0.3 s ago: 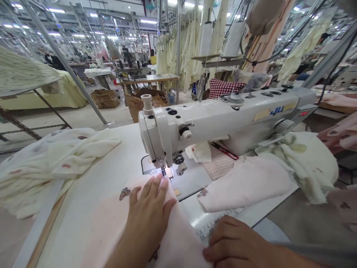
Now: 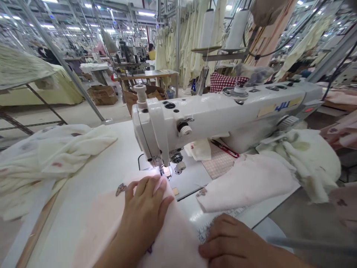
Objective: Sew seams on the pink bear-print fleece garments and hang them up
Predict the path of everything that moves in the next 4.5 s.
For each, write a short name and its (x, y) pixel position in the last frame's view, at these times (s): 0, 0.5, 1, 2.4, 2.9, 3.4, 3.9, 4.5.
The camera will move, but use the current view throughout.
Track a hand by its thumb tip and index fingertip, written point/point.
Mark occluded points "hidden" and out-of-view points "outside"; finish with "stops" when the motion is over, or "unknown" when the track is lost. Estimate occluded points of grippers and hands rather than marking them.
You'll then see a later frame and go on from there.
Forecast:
pink bear-print fleece garment: (145, 227) (136, 226) (144, 230) (119, 242) (122, 208) (116, 189) (108, 186) outside
left hand: (167, 194)/(167, 182) (169, 202)/(170, 191) (147, 166)/(152, 164) (172, 239)/(180, 227) (177, 227)/(174, 209) (160, 196)/(169, 191) (155, 178)/(158, 176) (150, 183)/(153, 185)
right hand: outside (202, 239)/(196, 246) (195, 227)/(188, 236) (189, 236)/(186, 242) (181, 217)/(177, 212) (172, 197)/(167, 189) (167, 190)/(162, 185) (201, 263)/(186, 267)

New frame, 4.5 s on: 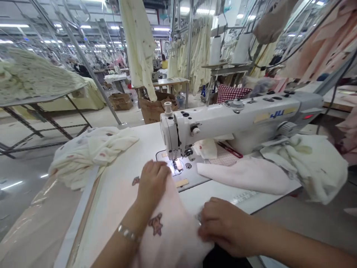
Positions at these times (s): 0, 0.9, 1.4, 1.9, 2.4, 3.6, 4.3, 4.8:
pink bear-print fleece garment: (153, 227) (138, 219) (142, 212) (141, 212) (141, 215) (139, 186) (141, 188) (138, 177)
right hand: (205, 224)/(194, 226) (184, 235)/(182, 184) (187, 215)/(184, 211) (189, 226)/(180, 225) (190, 224)/(184, 227) (189, 192)/(186, 194) (189, 192)/(187, 193) (181, 172)/(180, 172)

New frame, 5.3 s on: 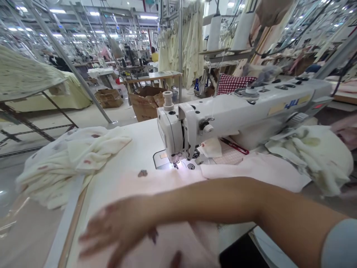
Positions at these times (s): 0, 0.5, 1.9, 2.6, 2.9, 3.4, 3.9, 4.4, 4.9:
pink bear-print fleece garment: (153, 223) (117, 233) (126, 219) (132, 204) (130, 206) (174, 224) (174, 221) (179, 221) (176, 211)
right hand: (105, 250)/(82, 247) (200, 203)/(191, 196) (191, 164)/(190, 162) unknown

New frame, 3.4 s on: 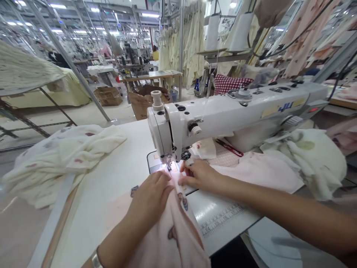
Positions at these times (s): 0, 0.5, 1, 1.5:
pink bear-print fleece garment: (162, 227) (162, 223) (167, 223) (165, 213)
left hand: (169, 182)/(172, 182) (171, 193)/(172, 183) (169, 187)/(171, 180) (170, 181)/(170, 175)
right hand: (178, 180)/(182, 175) (184, 174)/(184, 176) (180, 198)/(175, 173) (183, 189)/(179, 171)

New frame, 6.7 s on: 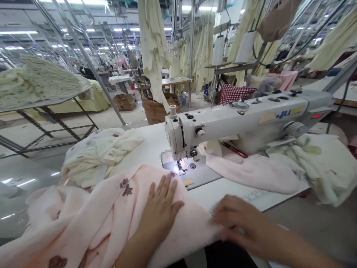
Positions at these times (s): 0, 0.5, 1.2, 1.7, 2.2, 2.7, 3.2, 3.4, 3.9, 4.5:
pink bear-print fleece garment: (117, 223) (125, 210) (151, 190) (151, 190) (115, 217) (124, 199) (129, 195) (133, 190) (134, 186) (144, 184)
small pink fleece piece: (257, 173) (246, 182) (223, 179) (231, 180) (180, 227) (178, 214) (185, 213) (187, 209) (184, 206) (179, 203)
left hand: (179, 196)/(177, 179) (206, 180)/(203, 168) (219, 171)/(218, 162) (225, 160)/(231, 156) (168, 181)/(173, 182) (171, 170)/(174, 174) (182, 183)/(182, 171) (183, 180)/(183, 168) (183, 181)/(183, 168) (198, 205)/(197, 187)
right hand: (221, 220)/(212, 210) (270, 154)/(266, 141) (249, 174)/(243, 170) (260, 177)/(257, 177) (210, 265)/outside (218, 224)/(210, 226) (219, 212)/(212, 213) (218, 209)/(212, 211) (219, 210)/(211, 208) (224, 210)/(218, 209)

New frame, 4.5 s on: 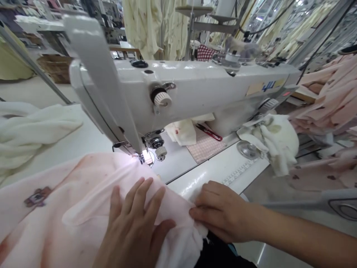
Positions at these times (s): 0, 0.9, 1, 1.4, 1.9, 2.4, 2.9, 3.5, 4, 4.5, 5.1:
pink bear-print fleece garment: (56, 216) outside (12, 220) outside hidden hidden hidden hidden outside outside (1, 247)
small pink fleece piece: (142, 212) (91, 173) (118, 200) (124, 235) (111, 258) outside outside outside (133, 236) (149, 217) (121, 207)
right hand: (201, 217)/(192, 215) (143, 178)/(146, 176) (149, 199)/(158, 191) (172, 198)/(161, 183) (212, 255)/(176, 251) (201, 217)/(212, 202) (199, 189)/(190, 196) outside (187, 255)/(178, 259) (195, 248)/(190, 247) (175, 213)/(172, 216)

